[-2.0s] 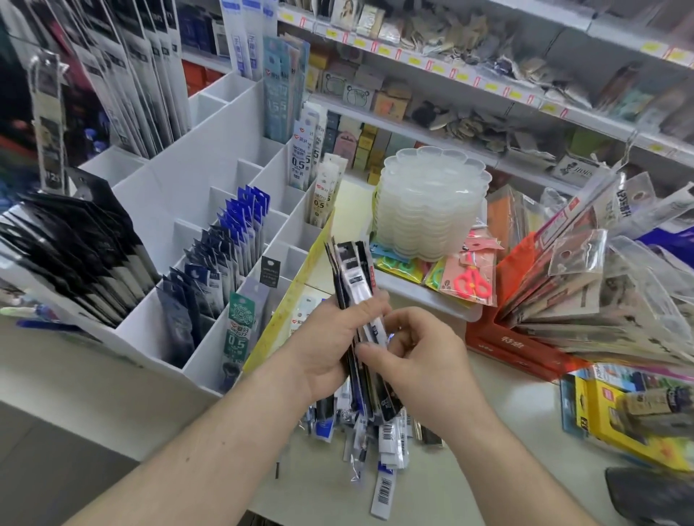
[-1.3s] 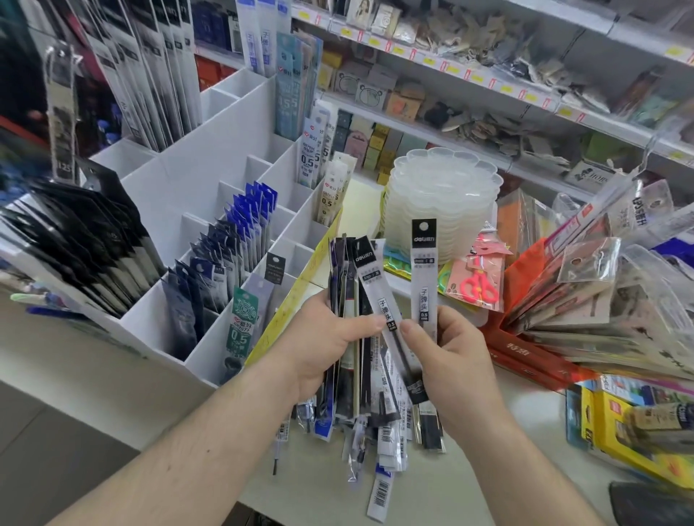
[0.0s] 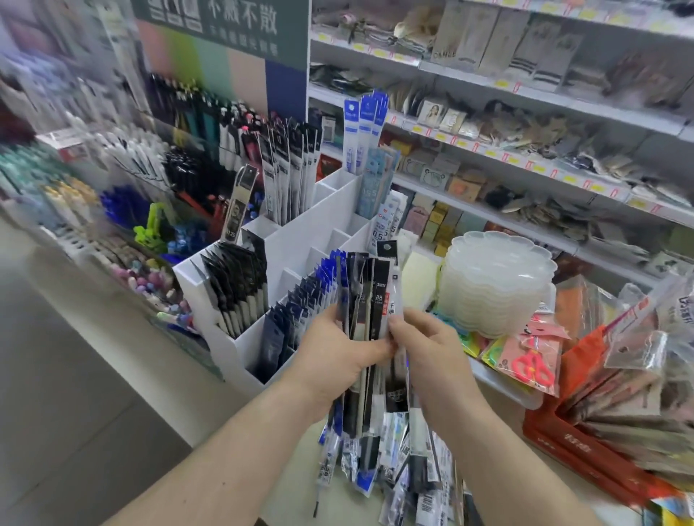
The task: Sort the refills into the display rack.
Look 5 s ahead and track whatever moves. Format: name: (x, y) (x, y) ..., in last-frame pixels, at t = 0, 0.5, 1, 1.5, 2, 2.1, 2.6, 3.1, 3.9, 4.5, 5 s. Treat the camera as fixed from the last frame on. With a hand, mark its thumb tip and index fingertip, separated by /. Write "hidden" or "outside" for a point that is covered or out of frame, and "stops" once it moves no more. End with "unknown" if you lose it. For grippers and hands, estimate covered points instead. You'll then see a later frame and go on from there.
bundle of assorted pen refills: (361, 342) (313, 280) (311, 280) (319, 294) (348, 317) (360, 324) (391, 360) (395, 371) (411, 368) (393, 358) (392, 359)
pair of black-and-white refill packs: (394, 320) (413, 165) (338, 145) (325, 173) (331, 163) stops
bunch of black-and-grey refill packs: hidden hidden hidden hidden hidden hidden hidden hidden (441, 370) (464, 358) (468, 359)
blue-and-white refill pack: hidden hidden hidden hidden hidden hidden hidden (384, 374) (394, 368) (378, 361) (391, 361)
left hand: (397, 343)/(387, 315) (345, 275)/(326, 260) (344, 274)/(325, 257) (360, 292)/(337, 280) (381, 314)/(369, 302) (392, 324)/(384, 304) (411, 383)/(419, 339) (420, 385)/(424, 340) (423, 378)/(422, 347) (407, 360)/(410, 341) (419, 337)/(420, 338)
right hand: (387, 312)/(370, 325) (408, 166)/(398, 183) (331, 151)/(331, 176) (321, 187)/(324, 199) (379, 263)/(378, 274) (377, 294)/(383, 306) (385, 338)/(409, 342) (385, 341)/(386, 338) (418, 338)/(415, 328) (423, 333)/(428, 346) (446, 321)/(433, 327)

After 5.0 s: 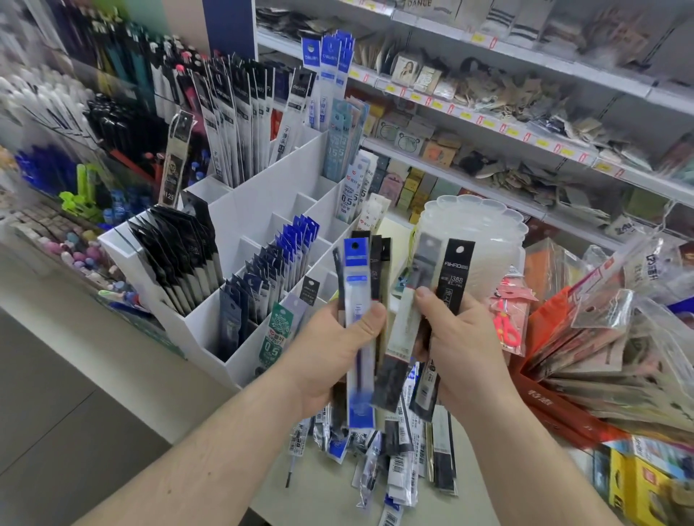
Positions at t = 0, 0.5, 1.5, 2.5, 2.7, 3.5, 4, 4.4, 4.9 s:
bundle of assorted pen refills: (360, 331) (355, 332) (343, 328) (316, 341) (303, 342) (214, 319) (229, 322) (298, 331) (322, 324)
bunch of black-and-grey refill packs: (439, 328) (434, 340) (419, 313) (350, 336) (327, 342) (266, 195) (234, 216) (232, 191) (232, 191)
blue-and-white refill pack: (359, 333) (347, 332) (329, 333) (291, 360) (272, 364) (160, 343) (160, 350) (259, 350) (352, 335)
left hand: (388, 307)/(390, 308) (394, 343)/(380, 317) (371, 339)/(360, 309) (351, 346)/(343, 317) (339, 350)/(330, 319) (255, 308)/(235, 298) (277, 313)/(251, 303) (336, 335)/(327, 300) (364, 329)/(355, 304)
right hand: (417, 289)/(404, 296) (442, 282)/(396, 304) (428, 284)/(423, 289) (372, 267)/(329, 306) (349, 282)/(317, 300) (273, 202)/(271, 200) (235, 239)/(265, 240) (292, 306)/(323, 318) (363, 298)/(366, 307)

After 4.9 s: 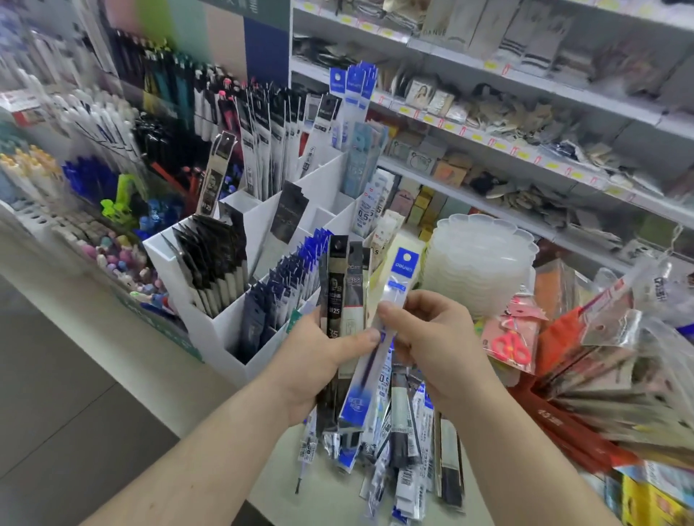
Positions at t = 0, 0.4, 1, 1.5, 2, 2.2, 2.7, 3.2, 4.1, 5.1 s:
bundle of assorted pen refills: (340, 331) (282, 308) (276, 307) (296, 311) (346, 334) (355, 348) (358, 346) (351, 342) (346, 340) (356, 338)
blue-and-white refill pack: (380, 336) (415, 244) (338, 251) (325, 245) (325, 245) (325, 245) hidden hidden hidden hidden
gold-and-black refill packs: (337, 309) (286, 293) (279, 291) (293, 295) (344, 318) (355, 327) (380, 351) (379, 342) (394, 329) (401, 312)
black-and-grey refill pack: hidden hidden hidden hidden hidden (366, 343) (401, 346) (411, 348) (404, 351) (460, 318)
left hand: (380, 337)/(372, 314) (314, 303)/(301, 290) (310, 304)/(298, 293) (331, 315)/(317, 301) (379, 354)/(378, 315) (379, 356)/(392, 328) (384, 346)/(395, 328) (380, 344)/(378, 317) (369, 344)/(369, 318) (400, 338)/(389, 310)
right hand: (380, 308)/(383, 316) (427, 236)/(421, 250) (349, 243)/(342, 255) (343, 259)/(333, 255) (336, 311)/(362, 314) (356, 319)/(373, 315) (395, 307)/(397, 305) (380, 311)/(383, 313) (359, 314)/(355, 320) (455, 262)/(421, 292)

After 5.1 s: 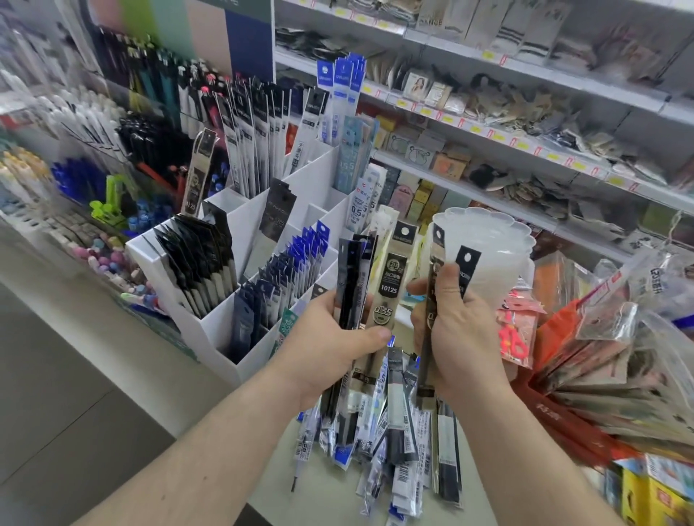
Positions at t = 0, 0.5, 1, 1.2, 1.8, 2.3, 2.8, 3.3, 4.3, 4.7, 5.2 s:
bundle of assorted pen refills: (346, 336) (336, 341) (219, 314) (130, 288) (74, 272) (93, 274) (131, 278) (152, 277) (214, 290) (304, 321) (332, 325)
gold-and-black refill packs: (390, 309) (383, 311) (292, 288) (270, 214) (186, 148) (177, 187) (178, 173) (183, 167) stops
black-and-grey refill pack: (450, 314) (413, 316) (340, 269) (332, 211) (238, 132) (195, 159) (194, 157) (232, 154) (263, 145) (384, 312) (399, 307)
clear white 0.5 refill pack: hidden hidden hidden hidden hidden hidden hidden hidden hidden (315, 311) (359, 308)
left hand: (389, 335)/(380, 307) (371, 325)/(368, 313) (277, 303)/(266, 285) (182, 267)/(167, 252) (132, 255)/(112, 242) (149, 255)/(128, 239) (180, 260)/(162, 244) (203, 260)/(187, 246) (266, 281)/(249, 263) (324, 324)/(351, 307) (372, 301)/(346, 303)
right hand: (444, 257)/(411, 289) (406, 256)/(383, 294) (290, 252)/(311, 267) (281, 176)/(283, 198) (179, 124)/(218, 165) (162, 187)/(202, 192) (173, 176)/(193, 192) (172, 165)/(238, 186) (201, 150)/(240, 169) (393, 252)/(335, 276) (388, 290)/(393, 281)

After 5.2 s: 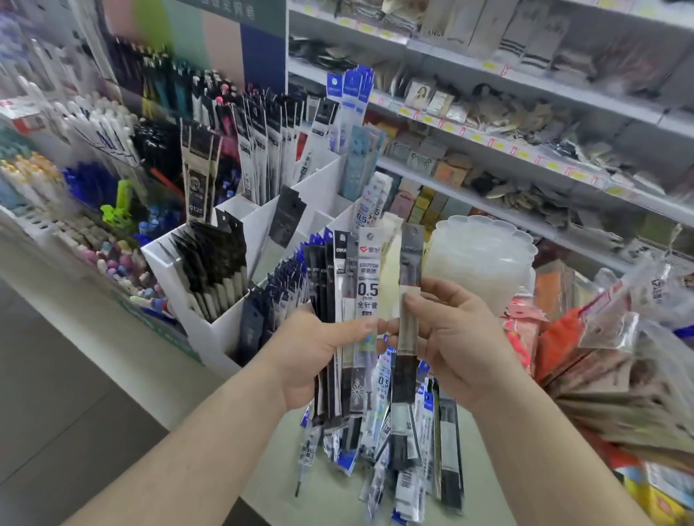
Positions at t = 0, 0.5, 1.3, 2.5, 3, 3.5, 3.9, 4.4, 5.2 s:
bundle of assorted pen refills: (340, 331) (342, 339) (332, 336) (229, 301) (203, 303) (234, 322) (277, 312) (321, 289) (313, 251)
black-and-grey refill pack: (408, 314) (400, 323) (420, 324) (353, 237) (267, 224) (289, 222) stops
clear white 0.5 refill pack: (367, 314) (380, 322) hidden (251, 292) (225, 292) (273, 299) (333, 294) (370, 275) (377, 202)
black-and-white Deli refill pack: (340, 314) (340, 319) (338, 327) hidden (221, 287) (249, 309) (291, 304) (335, 276) (324, 244)
left hand: (381, 307)/(352, 309) (380, 337)/(376, 321) (366, 338)/(360, 321) (256, 287)/(243, 330) (236, 294)/(229, 316) (275, 314)/(285, 308) (316, 308)/(320, 303) (356, 295)/(356, 289) (344, 247)/(342, 240)
right hand: (397, 297)/(402, 288) (369, 311)/(370, 313) (403, 286)/(379, 300) (358, 232)/(361, 247) (268, 229)/(273, 253) (292, 226)/(296, 247) (331, 265)/(347, 285) (376, 248)/(392, 268) (392, 187)/(391, 210)

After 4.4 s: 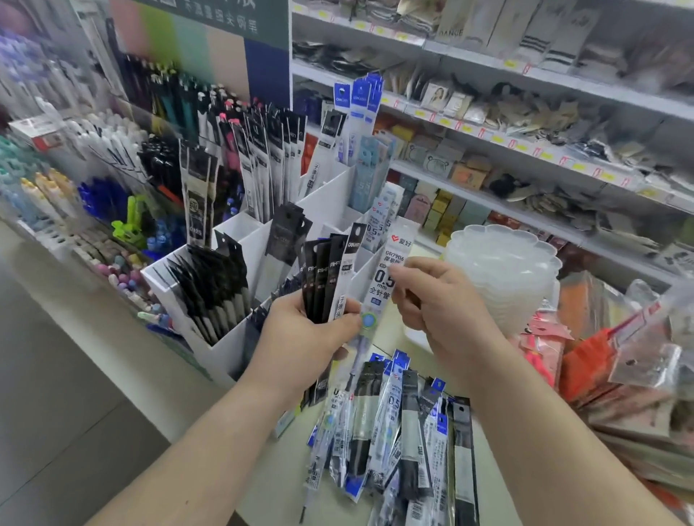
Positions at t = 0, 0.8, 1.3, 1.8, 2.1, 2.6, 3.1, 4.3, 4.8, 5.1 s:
bundle of assorted pen refills: (324, 312) (318, 270) (317, 274) (352, 310) (371, 345) (369, 356) (315, 294) (307, 289) (352, 304) (382, 335)
clear white 0.5 refill pack: (376, 298) (387, 214) (374, 229) (381, 216) stops
black-and-white Deli refill pack: (339, 298) (328, 257) (326, 259) (358, 300) (395, 336) (445, 333) (417, 270) (319, 159) (324, 152) (324, 152)
left hand: (362, 318)/(361, 314) (351, 265)/(348, 259) (350, 269)/(348, 263) (390, 302)/(386, 296) (402, 341)/(421, 333) (404, 351)/(408, 339) (338, 279)/(346, 272) (326, 274)/(332, 265) (368, 318)/(372, 299) (401, 339)/(405, 319)
right hand: (384, 268)/(400, 292) (403, 199)/(403, 223) (377, 227)/(375, 235) (390, 242)/(388, 250) (397, 311)/(397, 326) (432, 308)/(427, 312) (424, 252)/(428, 266) (314, 164)/(318, 186) (331, 285)/(350, 307) (386, 304)/(377, 315)

